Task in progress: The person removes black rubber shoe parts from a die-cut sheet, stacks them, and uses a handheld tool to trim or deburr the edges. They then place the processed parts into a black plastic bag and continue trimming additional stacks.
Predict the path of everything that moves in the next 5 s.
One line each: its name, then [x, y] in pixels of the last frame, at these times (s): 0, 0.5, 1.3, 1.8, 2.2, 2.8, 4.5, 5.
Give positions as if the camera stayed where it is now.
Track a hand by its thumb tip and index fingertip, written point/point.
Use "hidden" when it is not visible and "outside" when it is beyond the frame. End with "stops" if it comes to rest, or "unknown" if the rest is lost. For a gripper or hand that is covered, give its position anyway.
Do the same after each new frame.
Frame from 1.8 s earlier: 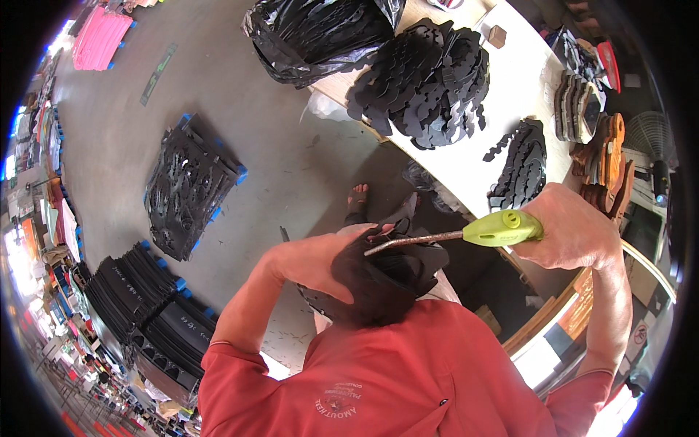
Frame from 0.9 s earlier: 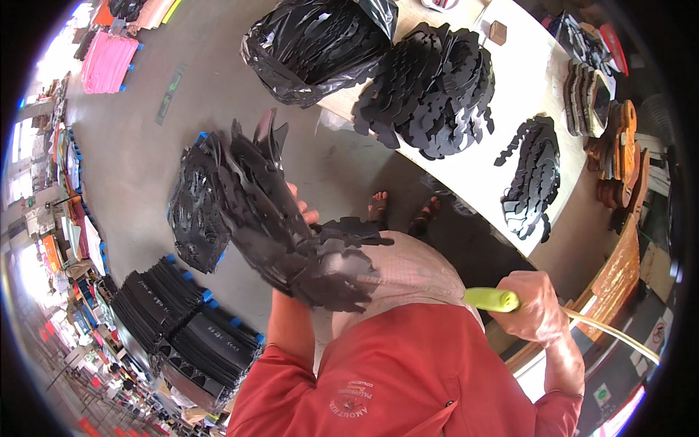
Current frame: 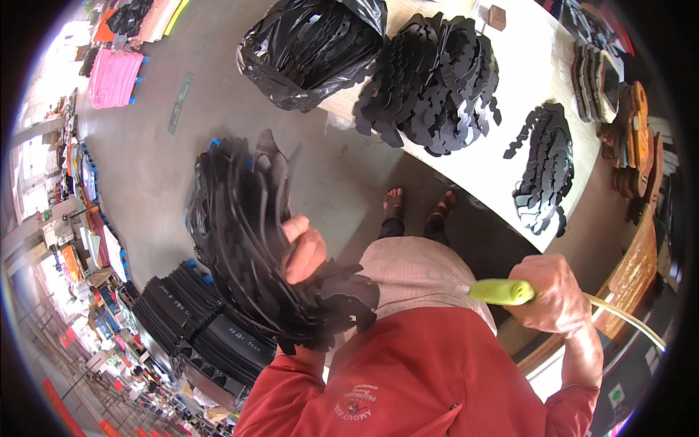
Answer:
green air blow gun: [497, 292] [491, 303] [507, 292] [549, 227] [557, 252] [571, 249] [503, 280] [496, 259]
bundle of long black shoe cutouts: [260, 251] [243, 259] [236, 279] [353, 313] [370, 322] [367, 318] [308, 225] [284, 214]
left hand: [266, 235]/[272, 245] [253, 226]/[267, 178] [248, 209]/[255, 269] [291, 310]/[353, 293] [320, 338]/[377, 274] [314, 340]/[361, 282] [326, 225]/[301, 191] [254, 180]/[263, 163]
right hand: [506, 297]/[515, 289] [504, 305]/[515, 293] [515, 287]/[526, 275] [545, 252]/[546, 232] [563, 270]/[555, 250] [563, 268]/[552, 251] [510, 276]/[514, 273] [498, 275]/[508, 270]

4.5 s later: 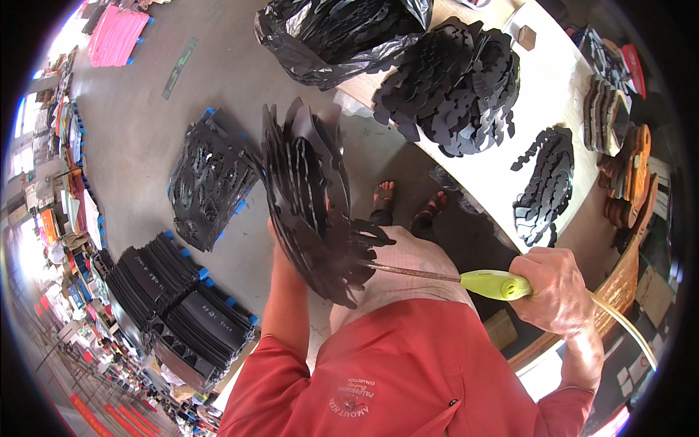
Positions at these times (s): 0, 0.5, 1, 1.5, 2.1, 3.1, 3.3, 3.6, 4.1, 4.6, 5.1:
green air blow gun: [491, 285] [486, 264] [494, 253] [490, 255] [605, 253] stops
bundle of long black shoe cutouts: [311, 208] [292, 194] [300, 188] [311, 176] [368, 164] [409, 60] [383, 55] [374, 57] [354, 56] [318, 45] [354, 29]
black plastic bag: [343, 35] [343, 35] [343, 35] [343, 35] [343, 35] [343, 35] [343, 35] [343, 35] [365, 27] [360, 20] [366, 9]
left hand: [329, 210]/[308, 171] [263, 153]/[278, 136] [277, 156]/[287, 146] [289, 181]/[300, 153] [340, 199]/[347, 146] [389, 52]/[389, 39] [359, 40]/[369, 38] [333, 20]/[351, 29] [318, 19]/[309, 4] outside/[313, 2] [304, 7]/[304, 3]
right hand: [516, 282]/[521, 280] [501, 279]/[512, 276] [507, 278]/[515, 275] [496, 287]/[505, 282] [439, 285]/[457, 202] [403, 90]/[404, 65] [374, 85]/[377, 67] [378, 84]/[383, 65] [359, 70]/[365, 56] [312, 57]/[325, 36] [373, 26]/[381, 23]

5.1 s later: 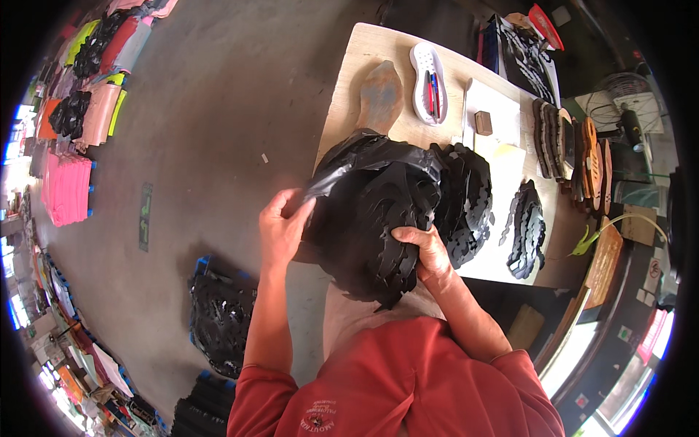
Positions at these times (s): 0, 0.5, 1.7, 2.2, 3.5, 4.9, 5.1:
bundle of long black shoe cutouts: [377, 232] [380, 213] [371, 189] [379, 192] hidden hidden hidden
black plastic bag: [355, 175] [335, 202] [339, 215] [342, 216] [362, 195] [368, 194] [368, 194]
left hand: [307, 203]/[302, 194] [311, 273]/[302, 267] [354, 292]/[359, 303] [291, 280]/[327, 299] [293, 304]/[312, 327] [499, 232]/[500, 220] [507, 213]/[493, 197]
right hand: [397, 232]/[390, 211] [398, 194]/[385, 188] [382, 172]/[374, 169] [378, 209]/[382, 192] [447, 92]/[443, 91] [530, 219]/[541, 217] [518, 220]/[534, 213]

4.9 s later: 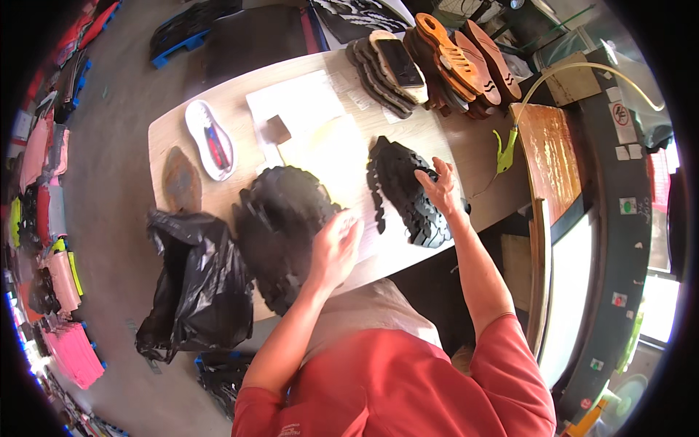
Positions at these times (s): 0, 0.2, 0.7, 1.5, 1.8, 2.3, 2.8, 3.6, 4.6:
small stack of black shoe cutouts: [410, 191] [410, 191] [418, 197] [414, 199] [415, 202] [415, 206] [419, 207] [440, 191] [391, 251]
left hand: [346, 233]/[342, 218] [380, 187]/[357, 180] [371, 191]/[367, 195] [389, 210]/[369, 207] [393, 208]/[372, 203] [396, 209]/[380, 202] [402, 209]/[383, 197] [441, 214]/[423, 191] [387, 278]/[389, 253]
right hand: [412, 175]/[429, 161] [404, 183]/[426, 160] [400, 184]/[413, 163] [399, 186]/[417, 164] [398, 192]/[409, 170] [407, 195]/[405, 177] [411, 196]/[405, 187] [437, 185]/[429, 170] [505, 166]/[490, 146]

